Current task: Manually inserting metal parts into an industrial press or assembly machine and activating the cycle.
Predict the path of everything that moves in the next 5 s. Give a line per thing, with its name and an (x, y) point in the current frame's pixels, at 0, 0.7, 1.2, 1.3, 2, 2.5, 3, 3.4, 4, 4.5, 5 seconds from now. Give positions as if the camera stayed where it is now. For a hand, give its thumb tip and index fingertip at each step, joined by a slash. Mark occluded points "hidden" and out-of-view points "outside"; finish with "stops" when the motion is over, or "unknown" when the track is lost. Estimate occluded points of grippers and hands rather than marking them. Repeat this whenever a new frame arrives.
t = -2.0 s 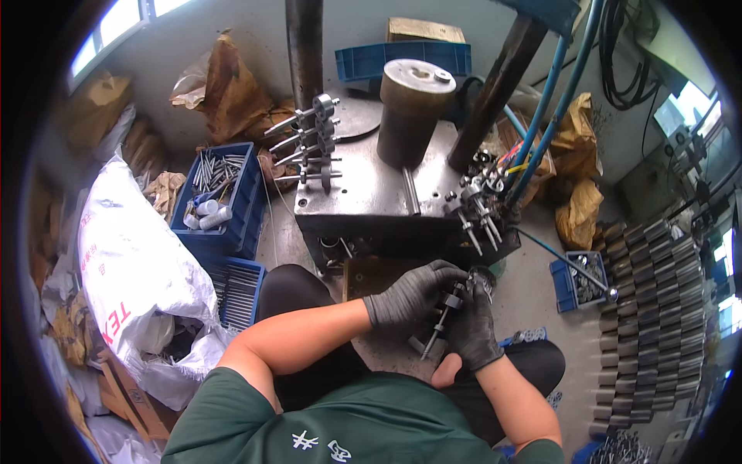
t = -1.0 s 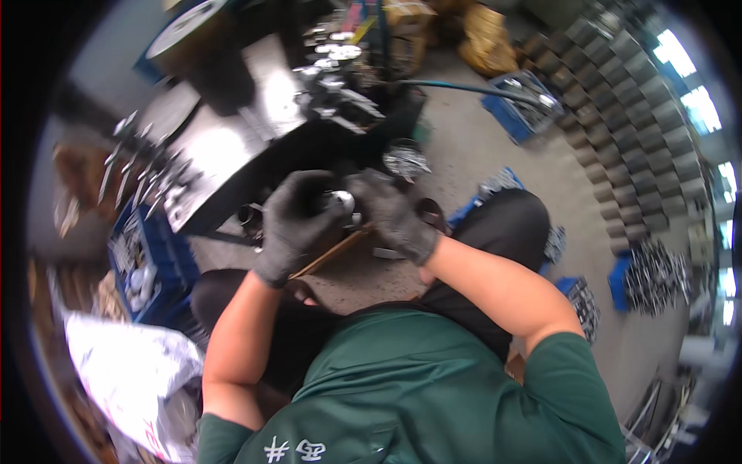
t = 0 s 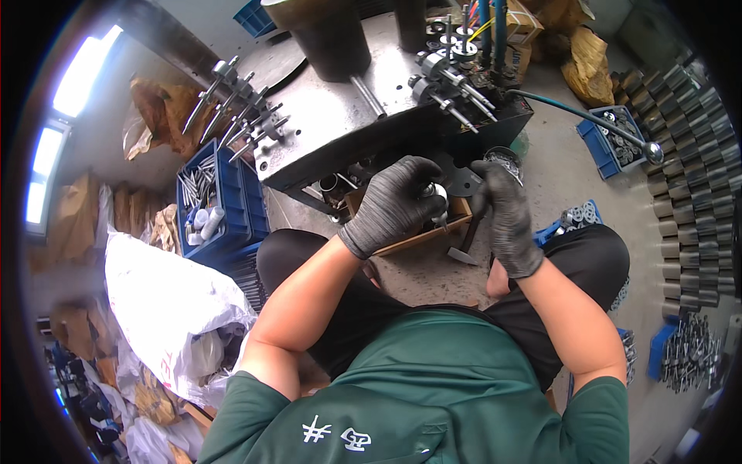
steel shaft with round discs: (436, 202) (444, 199) (439, 212) (443, 215) (605, 364) (599, 377) (604, 366) hidden hidden hidden hidden
left hand: (440, 202)/(438, 175) (445, 206)/(445, 178) (429, 201)/(426, 173) (425, 195)/(423, 165) (420, 210)/(428, 194) (410, 228)/(423, 219) (405, 230)/(415, 219) (417, 248)/(423, 235) (414, 136)/(415, 112) (394, 140)/(395, 121) (438, 149)/(433, 145)
right hand: (485, 180)/(470, 172) (465, 179)/(453, 173) (441, 185)/(428, 187) (446, 184)/(432, 197) (598, 364)/(602, 358) (592, 380)/(602, 377) (580, 372)/(607, 366) (587, 372)/(612, 362) (650, 252)/(650, 245) (408, 224)/(403, 214) (393, 225)/(391, 214)

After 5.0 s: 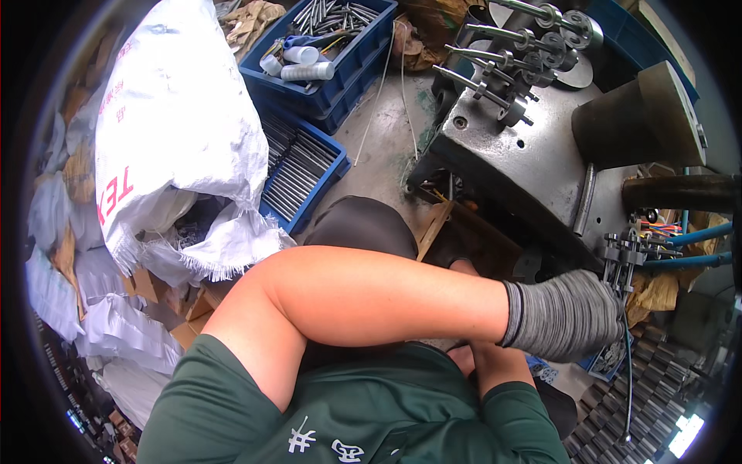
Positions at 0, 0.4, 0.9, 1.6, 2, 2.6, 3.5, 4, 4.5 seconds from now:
left hand: (589, 337)/(589, 327) (561, 421)/(575, 416) (565, 425)/(582, 416) (570, 423)/(586, 412) (571, 422)/(587, 410) (576, 416)/(588, 400) (577, 409)/(581, 394) (577, 407)/(587, 393) (569, 402)/(574, 389)
right hand: (442, 244)/(447, 232) (443, 246)/(449, 235) (451, 246)/(458, 236) (428, 243)/(435, 230) (428, 243)/(434, 229) (426, 243)/(432, 229) (439, 249)/(444, 235) unknown

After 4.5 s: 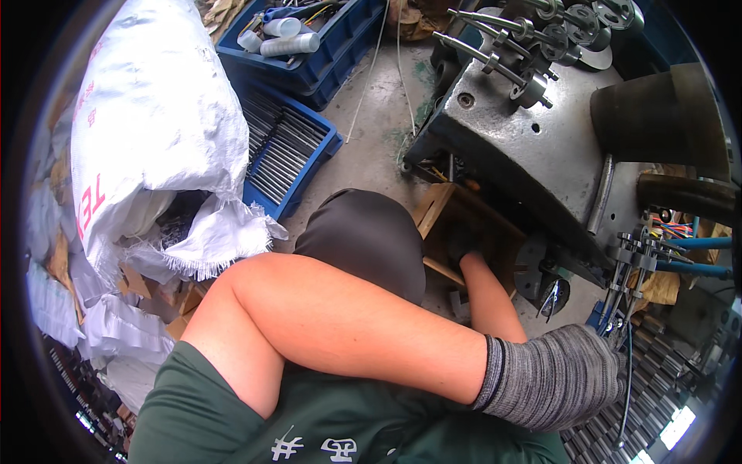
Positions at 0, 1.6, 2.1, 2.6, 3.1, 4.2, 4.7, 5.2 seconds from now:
steel shaft with round discs: (556, 9) (556, 9) (556, 9) outside outside (572, 145) (574, 149) (570, 141)
short steel bushing: hidden (617, 180) (647, 190) (617, 191) stops
left hand: (567, 409)/(573, 396) (584, 406)/(606, 395) (662, 228)/(663, 201) outside (620, 36)/(620, 21) (617, 184)/(594, 158) (608, 183)/(589, 180) (612, 184)/(587, 181)
right hand: (448, 227)/(453, 217) (613, 195)/(612, 172) (643, 193)/(649, 175) (563, 345)/(570, 337) (543, 350)/(549, 339) (685, 257)/(694, 250) (715, 131)/(715, 130) unknown

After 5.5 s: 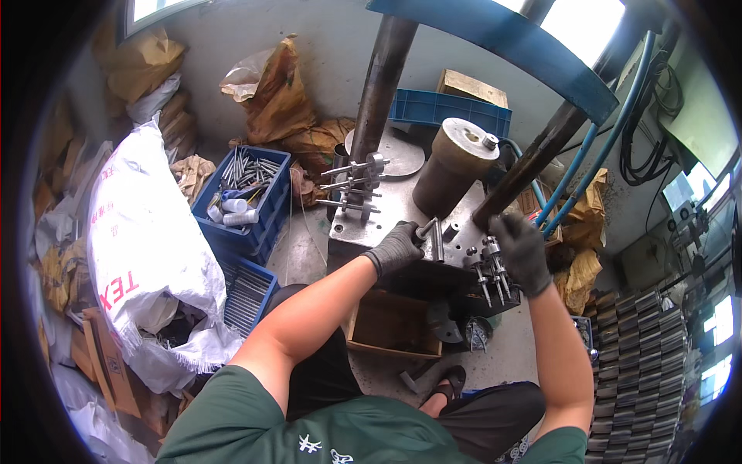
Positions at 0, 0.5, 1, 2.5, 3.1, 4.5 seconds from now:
steel shaft with round discs: (420, 233) (412, 225) (485, 103) (490, 113) stops
blue lever with steel ball knob: (555, 320) (555, 320) (555, 320) (551, 317) (540, 330) (557, 308)
left hand: (424, 251)/(421, 240) (420, 242)/(422, 224) (501, 125)/(497, 104) (505, 130)/(496, 109) stops
right hand: (493, 222)/(494, 228) (471, 340)/(466, 332) (451, 352)/(448, 342) (558, 352)/(558, 339) (543, 372)/(542, 364) (590, 311)/(592, 299)

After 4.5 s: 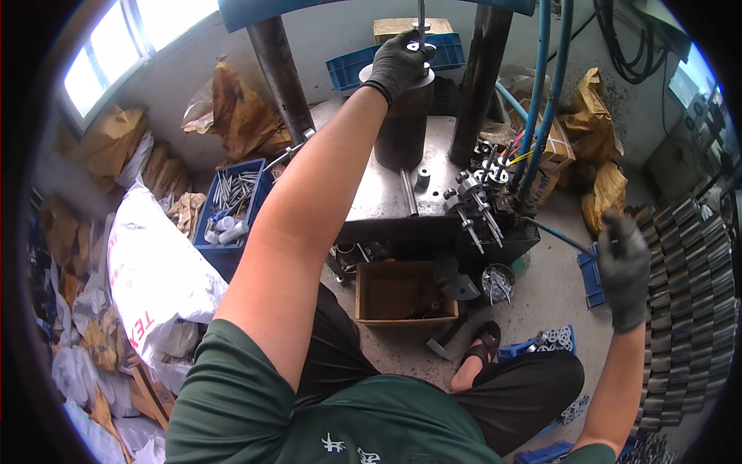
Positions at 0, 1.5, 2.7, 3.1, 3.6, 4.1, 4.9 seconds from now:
steel shaft with round discs: (421, 42) (421, 42) (422, 43) (423, 44) (422, 45) (425, 41) (445, 326)
blue lever with steel ball knob: (568, 239) (559, 268) (560, 260) (559, 268) (572, 224) (574, 254) (574, 254)
left hand: (436, 55)/(420, 36) (437, 51)/(424, 37) (438, 51)/(423, 40) (437, 52)/(423, 46) (440, 58)/(427, 49) (435, 68)/(427, 50) (449, 315)/(471, 285)
right hand: (606, 236)/(605, 220) (573, 315)/(566, 302) (573, 311)/(568, 298) (571, 315)/(566, 304) (618, 180)/(617, 172) (598, 99)/(604, 106) (494, 289)/(466, 278)

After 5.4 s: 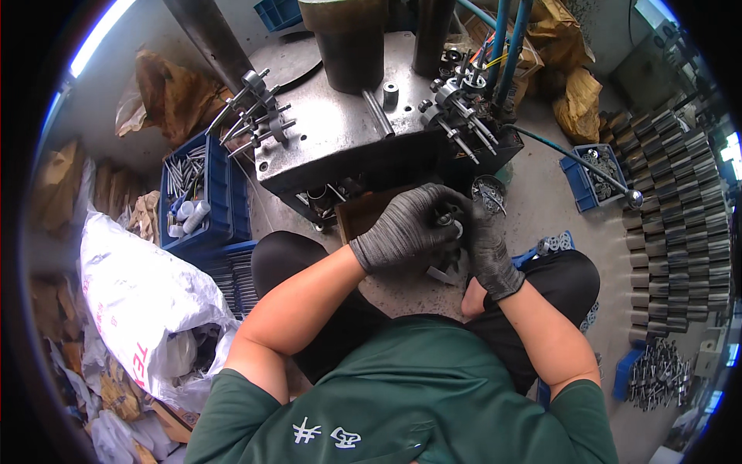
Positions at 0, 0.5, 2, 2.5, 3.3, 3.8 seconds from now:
steel shaft with round discs: (450, 230) (450, 223) (571, 408) (581, 388) hidden hidden
left hand: (456, 228)/(459, 203) (451, 229)/(452, 200) (382, 235)/(378, 228) (358, 245)/(355, 239) (333, 111)/(332, 106) (229, 100)/(241, 94)
right hand: (478, 198)/(451, 196) (472, 217)/(457, 204) (586, 401)/(585, 401) (588, 382)/(594, 382) (616, 269)/(618, 257) (472, 233)/(458, 218)

